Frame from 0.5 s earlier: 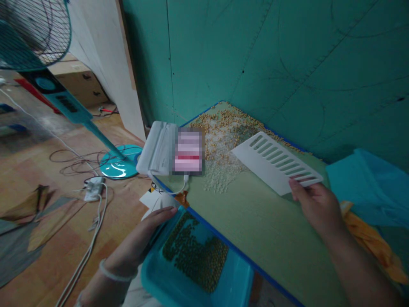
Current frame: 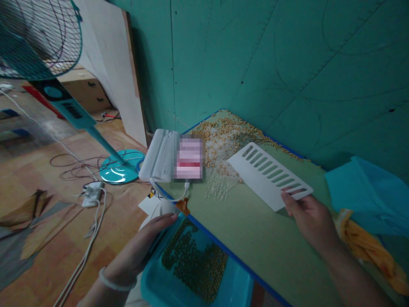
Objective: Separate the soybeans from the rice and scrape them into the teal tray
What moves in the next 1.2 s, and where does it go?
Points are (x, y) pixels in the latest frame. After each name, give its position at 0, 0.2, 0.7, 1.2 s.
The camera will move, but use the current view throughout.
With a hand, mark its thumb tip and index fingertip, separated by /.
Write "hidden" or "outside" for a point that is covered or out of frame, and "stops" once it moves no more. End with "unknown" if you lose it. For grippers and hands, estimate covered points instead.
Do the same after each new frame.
white slotted plastic scraper: (270, 175) (269, 176) (274, 174) (263, 181)
right hand: (282, 195)/(281, 198) (282, 198)/(280, 199) (289, 195)/(290, 196) (280, 200)/(280, 202)

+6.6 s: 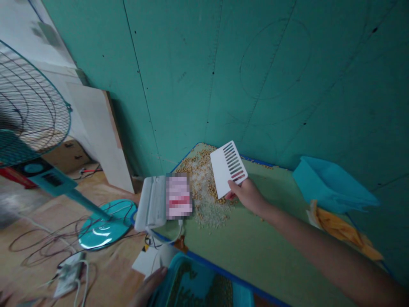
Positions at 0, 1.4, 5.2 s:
white slotted plastic scraper: (228, 168) (248, 200) (250, 224)
teal plastic tray: (203, 285) (203, 295) outside
left hand: (168, 261)/(165, 267) (168, 261)/(168, 264) (167, 256)/(173, 250)
right hand: (227, 183)/(228, 185) (245, 215)/(245, 211) (273, 233)/(274, 241)

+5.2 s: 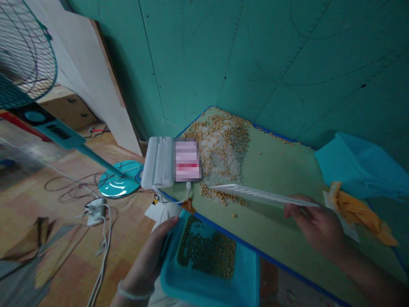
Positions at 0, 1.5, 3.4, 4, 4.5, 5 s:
white slotted plastic scraper: (262, 195) (306, 221) hidden (274, 205) (267, 196) (268, 208)
teal plastic tray: (210, 258) (221, 262) hidden (214, 258) (209, 261) (210, 262)
left hand: (172, 213)/(177, 208) (192, 219)/(200, 214) unknown
right hand: (289, 206)/(287, 214) (338, 242)/(335, 249) unknown

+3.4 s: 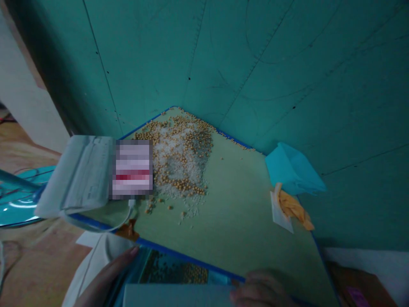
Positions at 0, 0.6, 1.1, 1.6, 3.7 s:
white slotted plastic scraper: hidden (231, 219) (225, 209) (225, 223) (219, 202)

